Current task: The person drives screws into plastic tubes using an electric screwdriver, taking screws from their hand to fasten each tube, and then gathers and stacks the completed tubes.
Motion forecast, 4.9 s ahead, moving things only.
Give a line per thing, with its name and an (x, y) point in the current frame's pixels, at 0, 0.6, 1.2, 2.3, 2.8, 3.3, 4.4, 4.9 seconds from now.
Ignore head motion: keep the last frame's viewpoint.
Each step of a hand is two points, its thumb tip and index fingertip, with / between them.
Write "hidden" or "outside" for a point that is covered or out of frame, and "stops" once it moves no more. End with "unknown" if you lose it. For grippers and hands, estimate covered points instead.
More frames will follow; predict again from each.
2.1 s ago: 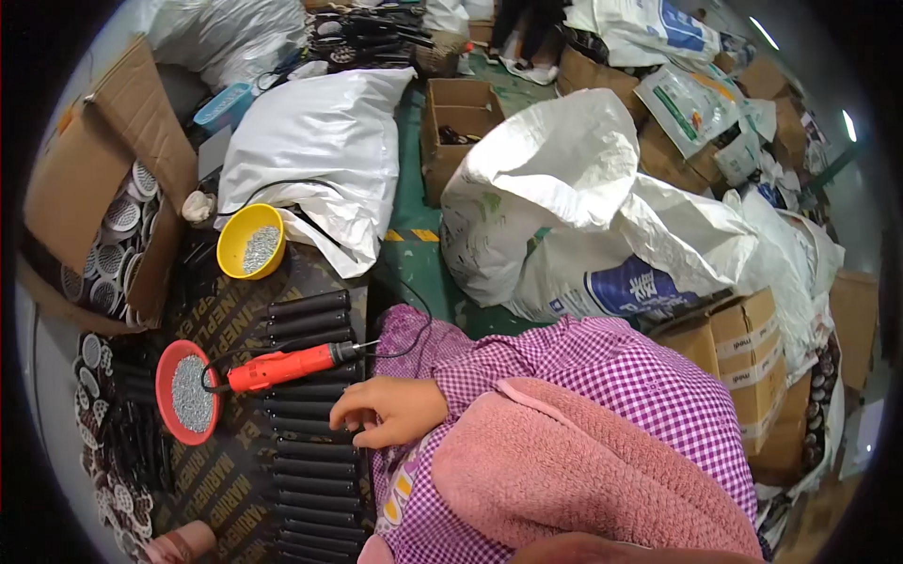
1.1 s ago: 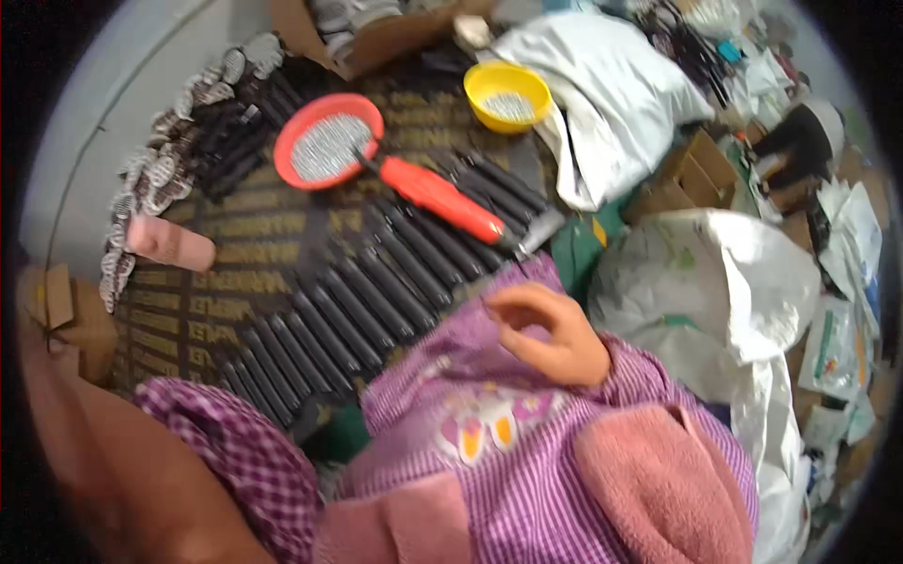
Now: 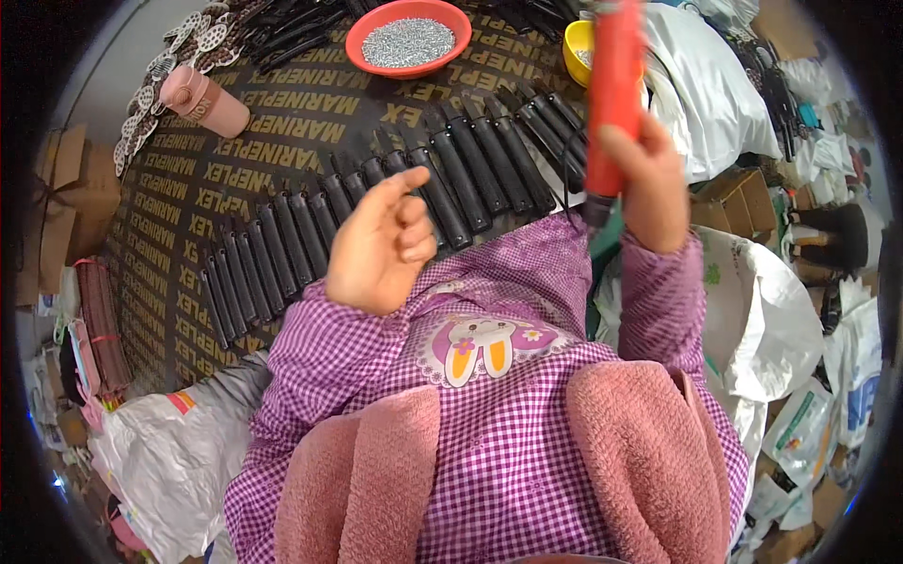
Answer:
red electric screwdriver: (614, 102) (686, 193) (628, 186) (646, 203) (640, 203) (633, 208) (468, 60) (427, 72)
left hand: (395, 178)/(427, 175) (460, 189)/(502, 204) (469, 218)/(494, 206) (472, 223)/(495, 208) (464, 220)/(491, 206) (462, 217)/(492, 208) (464, 207)/(461, 207) (468, 206)/(468, 203)
right hand: (610, 128)/(606, 103) (680, 213)/(662, 117) (605, 219)/(602, 110) (633, 235)/(629, 123) (621, 235)/(618, 122) (620, 246)/(622, 124) (401, 103)/(433, 47) (382, 138)/(378, 93)

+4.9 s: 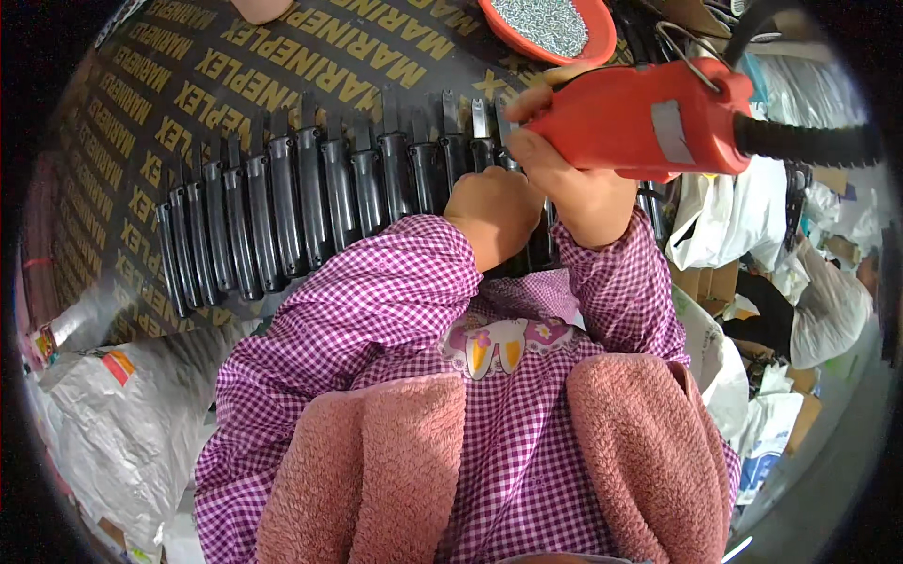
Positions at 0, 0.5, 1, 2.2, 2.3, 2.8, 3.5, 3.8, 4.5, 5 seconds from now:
red electric screwdriver: (635, 121) (556, 109) (412, 150) (736, 359) (736, 358) (728, 352) (721, 338) (712, 327) (717, 340) (716, 342)
handful of small silver screws: hidden hidden hidden (514, 242) (515, 244) (527, 268) (512, 263) (513, 263) (487, 265) hidden
left hand: (522, 204)/(519, 197) (531, 196)/(531, 183) (505, 206)/(509, 187) (527, 163)/(540, 209) (529, 164)/(544, 212) (549, 179)/(574, 227) (526, 177)/(551, 223) (523, 176)/(552, 221) (507, 221)/(525, 227) (508, 218)/(518, 236)
right hand: (519, 136)/(543, 82) (464, 163)/(467, 94) (427, 179)/(426, 110) (719, 363)/(766, 307) (716, 361)/(764, 304) (695, 355)/(748, 284) (690, 344)/(739, 277) (679, 329)/(721, 256) (701, 344)/(742, 282) (698, 350)/(739, 283)

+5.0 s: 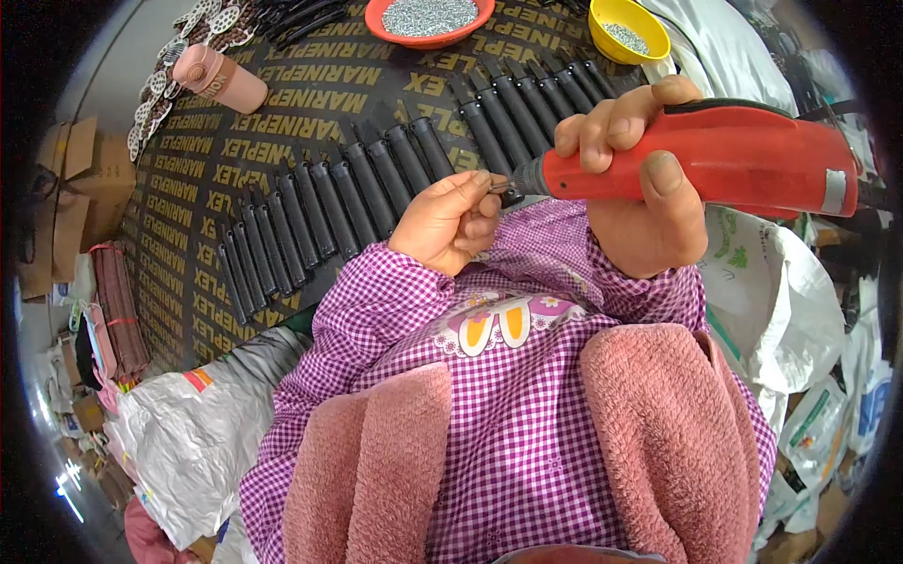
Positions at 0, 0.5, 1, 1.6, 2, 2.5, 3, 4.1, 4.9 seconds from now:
red electric screwdriver: (694, 159) (631, 87) (556, 44) (531, 55) (499, 75) (716, 130) (737, 187) (725, 204) (726, 212)
left hand: (480, 171)/(498, 184) (466, 168)/(449, 179) (465, 171)/(453, 171) (465, 181)/(455, 179) (466, 183)/(457, 178) (492, 134)/(483, 152) unknown
right hand: (676, 179)/(667, 76) (572, 90)/(572, 20) (479, 57)/(498, 16) (454, 82)/(461, 41) (422, 112)/(425, 69) (684, 105)/(696, 63) (735, 178)/(743, 109) (736, 193)/(739, 100) (733, 211)/(748, 118)

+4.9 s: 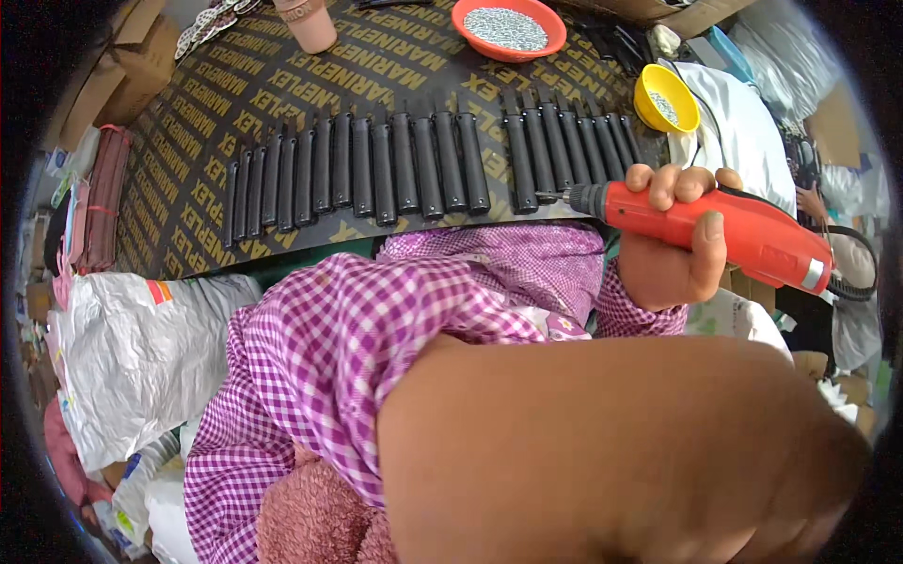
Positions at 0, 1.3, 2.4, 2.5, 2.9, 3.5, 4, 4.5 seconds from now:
red electric screwdriver: (710, 228) (741, 214) (648, 138) (655, 142) (682, 154) (675, 151) (639, 111) (588, 63)
handful of small silver screws: hidden (500, 189) (464, 176) (467, 178) (470, 202) hidden hidden hidden
left hand: (706, 154)/(749, 182) (479, 98)/(515, 114) (440, 117)/(474, 129) (445, 120)/(481, 132) (479, 153)/(496, 161) (479, 149)/(488, 163) (470, 153)/(465, 172) (500, 172)/(494, 174)
right hand: (715, 226)/(736, 165) (786, 243)/(800, 168) (674, 162)/(661, 61) (684, 162)/(669, 64) (707, 174)/(705, 86) (694, 169)/(691, 84) (625, 125)/(644, 51) (512, 69)/(530, 22)

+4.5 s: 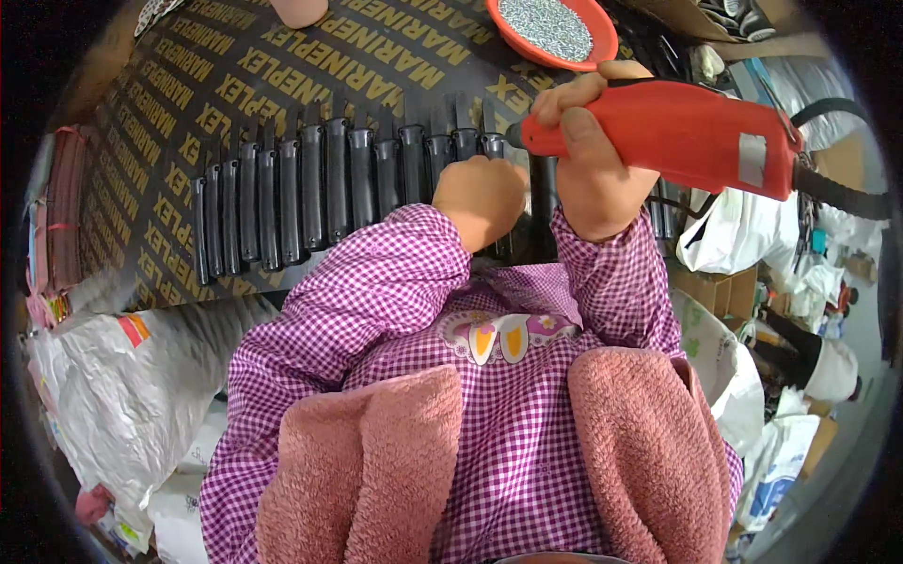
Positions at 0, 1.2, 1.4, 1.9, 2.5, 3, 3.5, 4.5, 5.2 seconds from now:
red electric screwdriver: (656, 134) (409, 101) (403, 126) (750, 245) (767, 345) (761, 333) (770, 353) (759, 334) (744, 246)
handful of small silver screws: hidden hidden hidden hidden (563, 263) (554, 265) (545, 269) hidden hidden
left hand: (507, 189)/(499, 188) (447, 164)/(480, 165) (521, 187)/(516, 166) (514, 172)/(499, 159) (566, 175)/(591, 212) unknown
right hand: (569, 117)/(599, 64) (433, 137)/(441, 104) (429, 165)/(431, 107) (717, 265)/(749, 221) (746, 341)/(782, 282) (728, 328)/(768, 261) (748, 352)/(791, 285) (735, 338)/(768, 261) (674, 217)/(714, 168)

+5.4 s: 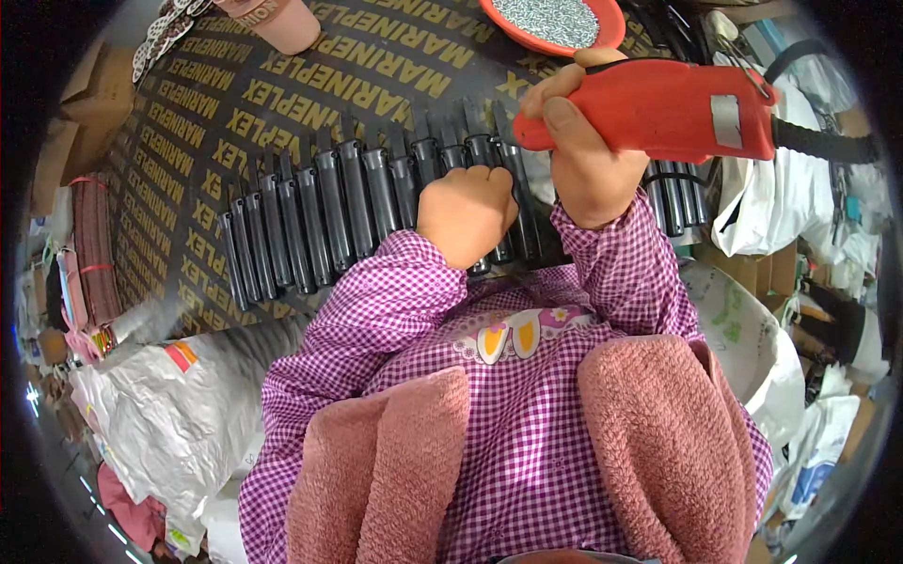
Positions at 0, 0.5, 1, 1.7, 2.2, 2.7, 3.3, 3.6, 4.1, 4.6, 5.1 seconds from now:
red electric screwdriver: (645, 111) (636, 134) (616, 131) (723, 191) (728, 200) (740, 213) (725, 206) (685, 161) (628, 111) (616, 137) (568, 116)
handful of small silver screws: hidden hidden hidden (476, 190) (489, 202) (479, 223) hidden hidden hidden hidden hidden
left hand: (505, 196)/(493, 193) (510, 221)/(501, 215) (500, 209)/(489, 204) (445, 120)/(474, 142) (456, 125)/(499, 146) (473, 174)/(496, 169) (474, 184)/(489, 183) (482, 191)/(467, 193) (502, 201)/(490, 204) (508, 224)/(498, 220) (499, 206)/(487, 201)
right hand: (549, 108)/(576, 57) (535, 138)/(549, 89) (515, 140)/(542, 96) (675, 193)/(693, 116) (675, 207)/(691, 123) (707, 218)/(724, 130) (689, 211)/(704, 125) (614, 160)/(638, 87) (534, 115)/(552, 66) (508, 143)/(523, 100) (474, 141)/(495, 101)

